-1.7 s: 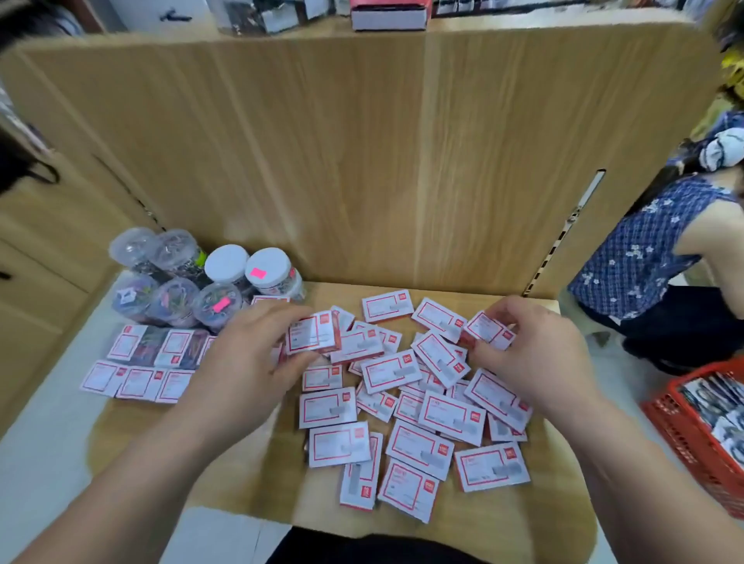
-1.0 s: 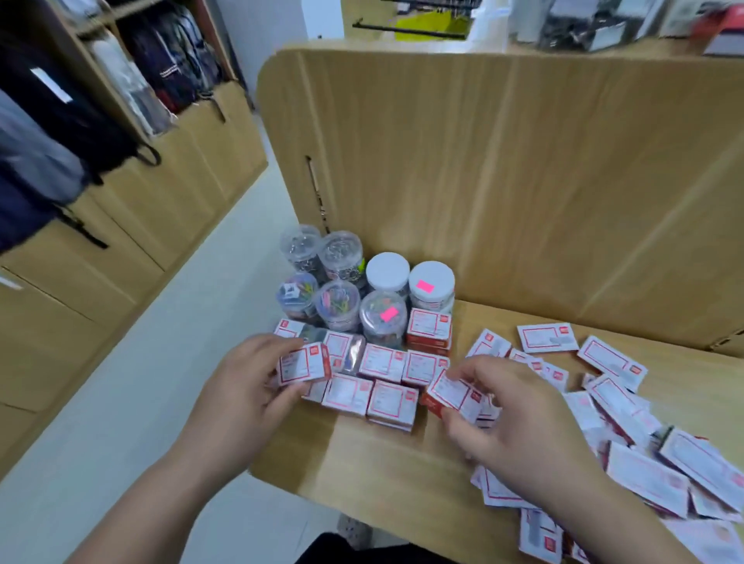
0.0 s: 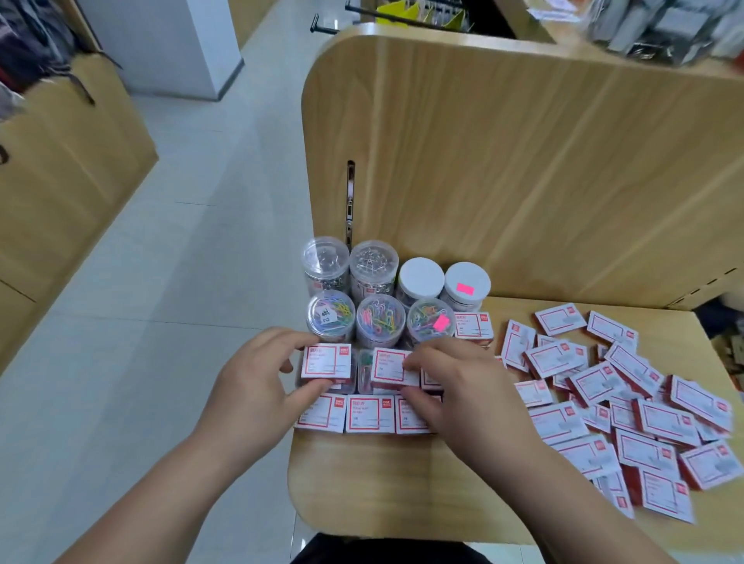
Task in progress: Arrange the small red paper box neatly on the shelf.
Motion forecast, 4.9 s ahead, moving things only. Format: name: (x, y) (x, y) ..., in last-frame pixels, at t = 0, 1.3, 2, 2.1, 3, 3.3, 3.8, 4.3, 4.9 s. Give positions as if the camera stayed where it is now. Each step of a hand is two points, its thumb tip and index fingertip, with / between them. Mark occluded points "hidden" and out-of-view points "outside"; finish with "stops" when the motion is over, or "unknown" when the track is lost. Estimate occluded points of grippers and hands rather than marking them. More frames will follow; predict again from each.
small red and white paper box: (394, 367) (375, 358) stops
small red and white paper box: (666, 494) (666, 494) (666, 494) (666, 494) (666, 494) (662, 494) (672, 433) (527, 413) (430, 360)
flat red and white staple box: (700, 402) (700, 402) (695, 401) (697, 400) (659, 375) (669, 376) stops
left hand: (322, 387)/(320, 346) (500, 392)/(476, 357) (597, 416)/(576, 377) (600, 411)/(584, 375) (717, 497)/(668, 436) (685, 529)/(655, 471) (672, 462)/(671, 424) (544, 449)/(512, 387) (348, 389)/(301, 357)
right hand: (408, 388)/(412, 368) (568, 402)/(576, 390) (699, 430)/(703, 403) (700, 429)/(703, 398) (670, 396)/(671, 370) (690, 403)/(685, 381) (728, 466)/(703, 422) (548, 438)/(551, 407) (444, 378)/(451, 367)

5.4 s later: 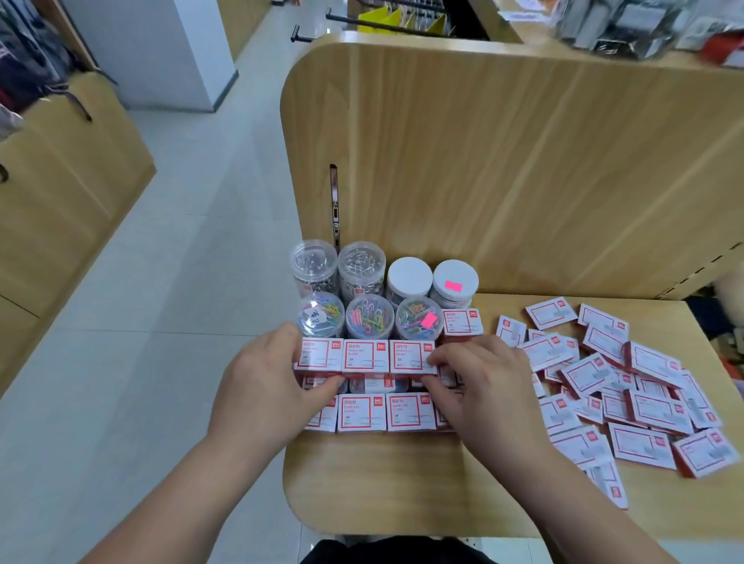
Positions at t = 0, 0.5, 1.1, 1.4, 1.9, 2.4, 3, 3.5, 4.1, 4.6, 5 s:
small red and white paper box: (319, 355) (336, 353) stops
flat red and white staple box: (550, 312) (550, 312) (550, 312) (558, 312) (552, 310) (544, 306) (557, 303) (564, 300) (567, 300) (569, 300) (588, 299)
flat red and white staple box: (603, 321) (603, 321) (603, 321) (603, 321) (603, 321) (594, 319) (591, 306) (589, 310) (589, 310) hidden hidden
flat red and white staple box: (654, 364) (654, 364) (657, 364) (653, 363) (642, 311) (631, 307) (632, 317) (656, 317) (604, 302) (597, 301) (617, 297)
left hand: (336, 383)/(296, 365) (391, 354)/(344, 339) (592, 358)/(562, 329) (571, 321)/(557, 295) (558, 319)/(553, 303) (537, 316)/(533, 301) (554, 309)/(542, 294) (558, 310)/(549, 294) (556, 316)/(548, 297) (549, 311)/(549, 296) (566, 330)/(545, 316)
right hand: (431, 379)/(436, 365) (501, 357)/(512, 346) (671, 380)/(660, 353) (678, 377)/(649, 347) (656, 329)/(652, 308) (620, 340)/(612, 321) (619, 314)/(620, 306) (664, 334)/(672, 318) (619, 317)/(619, 304) (618, 314)/(617, 304) (633, 325)/(634, 313)

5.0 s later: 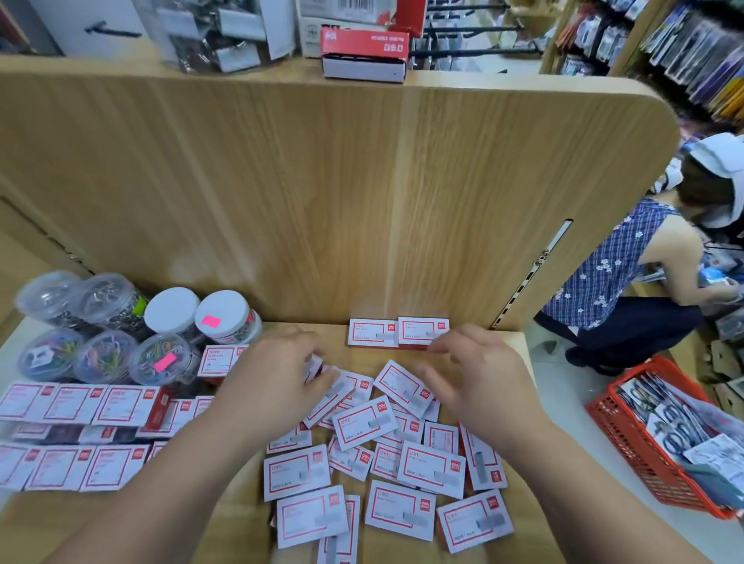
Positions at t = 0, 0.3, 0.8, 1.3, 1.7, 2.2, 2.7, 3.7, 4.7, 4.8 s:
flat red and white staple box: (329, 399) (329, 394) (358, 338) (377, 327) (376, 329) (372, 328) (372, 328) (372, 328) hidden hidden
flat red and white staple box: (403, 387) (407, 386) (437, 350) (422, 332) (419, 328) (423, 327) (425, 328) (425, 328) hidden hidden
flat red and white staple box: (364, 422) (364, 422) (364, 422) (364, 422) (364, 422) (364, 422) (362, 408) (347, 386) (368, 322) (372, 323)
flat red and white staple box: hidden hidden (412, 397) (412, 397) (412, 397) (412, 397) (412, 397) (411, 396) (432, 327) (428, 327)
left hand: (338, 371)/(326, 353) (330, 418)/(309, 406) (346, 358)/(346, 349) (355, 341)/(356, 341) (363, 345)/(356, 342) (370, 396)/(355, 368) (364, 428)/(357, 399) (340, 384)/(347, 368) (352, 340)/(359, 319) (356, 342)/(362, 325)
right hand: (419, 366)/(431, 351) (409, 409)/(406, 375) (445, 370)/(445, 344) (436, 346)/(432, 331) (432, 344)/(429, 329) (435, 366)/(432, 339) (417, 431)/(422, 406) (423, 413)/(418, 386) (451, 349)/(447, 331) (447, 348)/(443, 334)

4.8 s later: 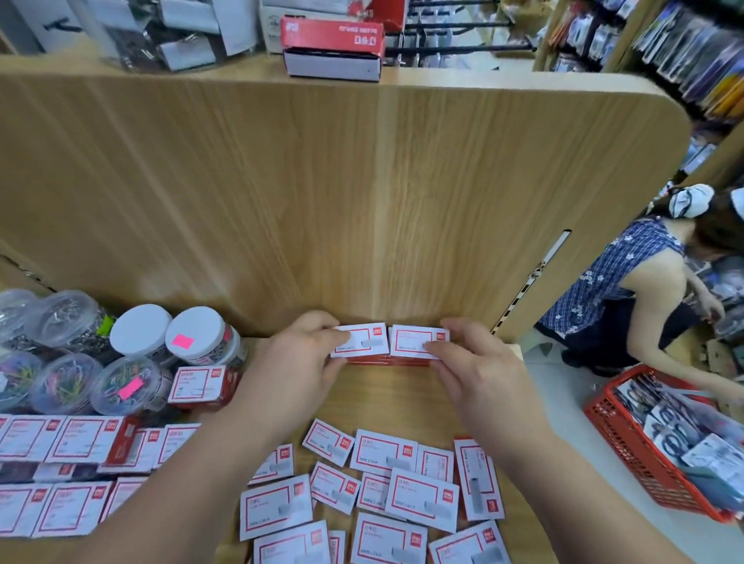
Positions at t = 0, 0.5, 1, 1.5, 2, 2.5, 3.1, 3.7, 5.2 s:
flat red and white staple box: (291, 545) (291, 545) (291, 545) (291, 545) (302, 545) (304, 540) (341, 367) (368, 335) (360, 332)
flat red and white staple box: (422, 500) (422, 500) (422, 500) (422, 500) (419, 487) (413, 480) (434, 362) (418, 333) (419, 334)
left hand: (341, 360)/(348, 341) (361, 359)/(328, 345) (358, 360)/(339, 339) (340, 381)/(313, 365) outside/(295, 493) outside/(299, 535) (348, 389)/(347, 356) (371, 347)/(367, 344) (304, 528)/(294, 460)
right hand: (439, 365)/(435, 349) (415, 361)/(437, 346) (416, 369)/(436, 344) (428, 394)/(452, 374) (410, 528)/(408, 463) (415, 512)/(415, 457) (439, 377)/(445, 350) (422, 349)/(424, 330) (375, 489)/(374, 432)

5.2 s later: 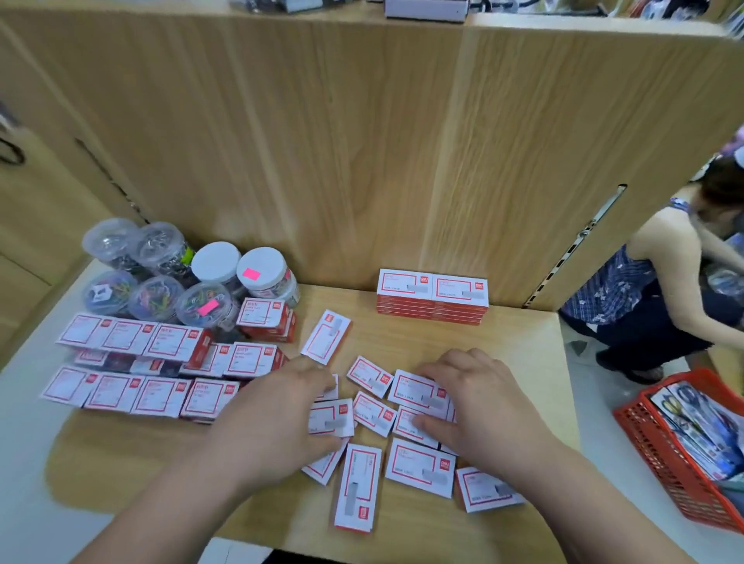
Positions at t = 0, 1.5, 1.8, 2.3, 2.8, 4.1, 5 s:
flat red and white staple box: (330, 419) (383, 332) (383, 327) (399, 280) (401, 283) (406, 279) (408, 278)
flat red and white staple box: (418, 393) (430, 357) (439, 355) (467, 291) (468, 290) (463, 285) (460, 284)
flat red and white staple box: (325, 462) (325, 462) (325, 462) (325, 462) (325, 462) (325, 462) (327, 446)
left hand: (348, 438)/(339, 386) (371, 340)/(371, 326) (375, 337)/(380, 311) (383, 296)/(392, 264) (382, 300)/(389, 278) (382, 317)/(389, 277) (338, 474)/(324, 431)
right hand: (411, 416)/(411, 372) (436, 370)/(436, 345) (446, 375)/(446, 341) (480, 306)/(487, 294) (479, 309)/(486, 291) (473, 320)/(487, 282) (461, 434)/(445, 376)

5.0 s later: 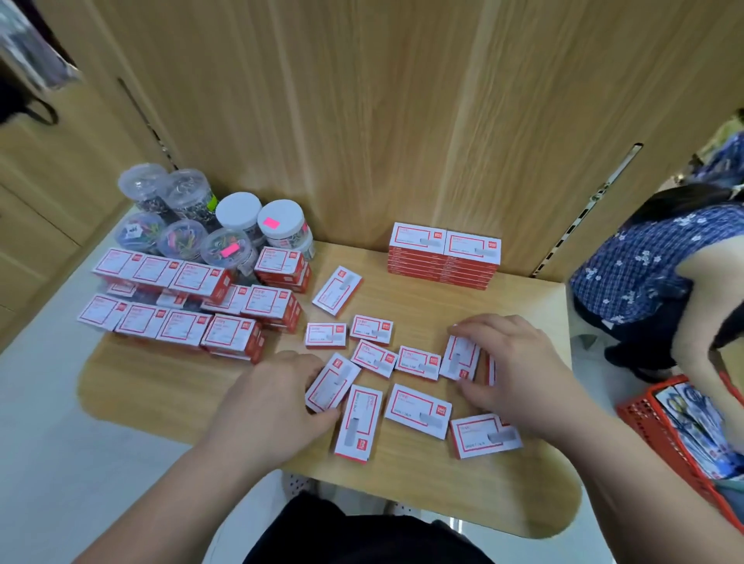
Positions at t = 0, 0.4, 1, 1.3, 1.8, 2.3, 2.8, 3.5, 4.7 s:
flat red and white staple box: (332, 383) (326, 373) (361, 296) (401, 238) (419, 233) stops
flat red and white staple box: (460, 358) (455, 330) (471, 309) (494, 273) (490, 253) (472, 243) stops
flat red and white staple box: (358, 422) (358, 422) (358, 422) (358, 422) (358, 422) (358, 422) (358, 422) (358, 423) (421, 315)
flat red and white staple box: (486, 435) (486, 435) (486, 435) (486, 435) (486, 435) (486, 435) (486, 435) (482, 429) (489, 370)
flat red and white staple box: (504, 390) (504, 390) (504, 390) (504, 390) (504, 390) (504, 390) (504, 390) (504, 390) (517, 356)
left hand: (341, 408)/(331, 372) (325, 397)/(322, 360) (352, 321)/(358, 282) (389, 260)/(403, 233) (401, 249)/(408, 235) (406, 257)/(407, 235) (407, 259)/(406, 240) (387, 440)/(366, 377) (445, 323)/(451, 286)
right hand: (459, 382)/(448, 332) (448, 357)/(450, 317) (474, 334)/(475, 303) (499, 298)/(500, 268) (496, 277)/(501, 247) (481, 263)/(481, 243) (481, 264)/(475, 246) (458, 452)/(456, 387) (547, 386)/(510, 329)

